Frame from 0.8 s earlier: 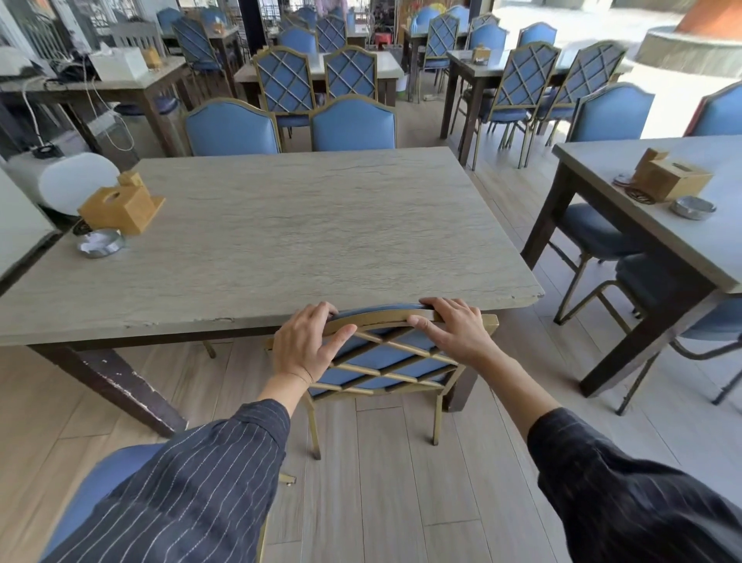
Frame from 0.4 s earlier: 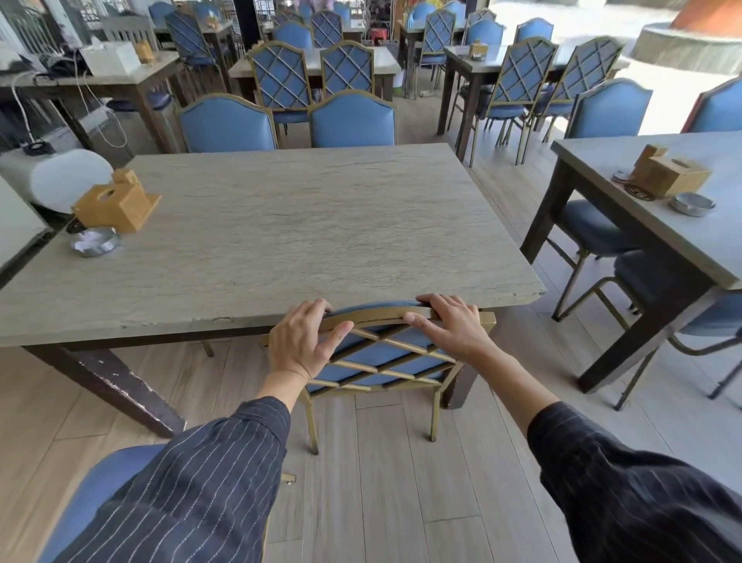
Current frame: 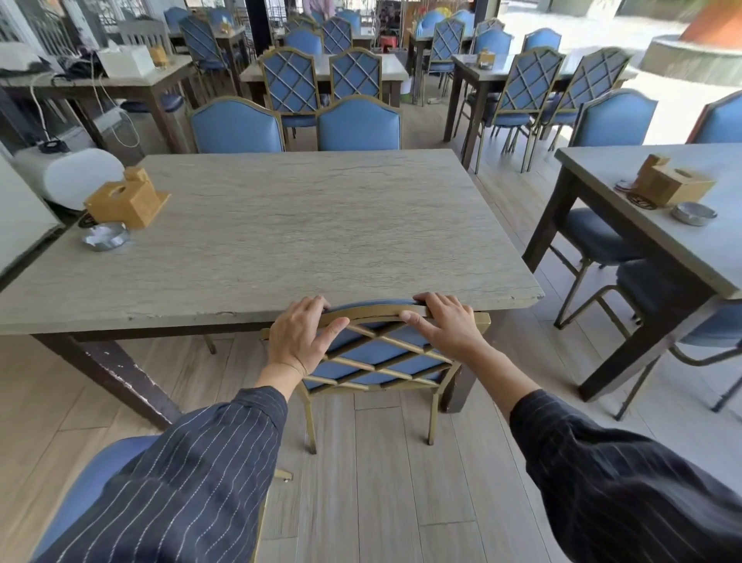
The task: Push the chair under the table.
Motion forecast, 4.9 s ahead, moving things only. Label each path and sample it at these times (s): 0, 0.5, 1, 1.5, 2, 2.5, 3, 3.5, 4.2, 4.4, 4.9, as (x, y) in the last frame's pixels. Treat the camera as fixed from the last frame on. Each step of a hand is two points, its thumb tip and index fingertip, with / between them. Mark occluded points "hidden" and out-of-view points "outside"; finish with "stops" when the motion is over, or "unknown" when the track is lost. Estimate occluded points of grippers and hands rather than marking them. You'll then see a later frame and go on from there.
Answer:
blue padded chair with gold lattice back: (95, 485) (95, 485) outside outside outside outside outside outside (25, 444) (41, 421) (75, 374)
left hand: (343, 314)/(326, 314) (267, 490)/(273, 489) outside outside outside outside outside outside outside outside (18, 331)/(37, 328)
right hand: (403, 310)/(414, 300) (363, 429)/(371, 415) outside outside outside outside outside outside/(5, 541) (113, 399)/(121, 413) (120, 376)/(127, 395) (149, 330)/(155, 344)

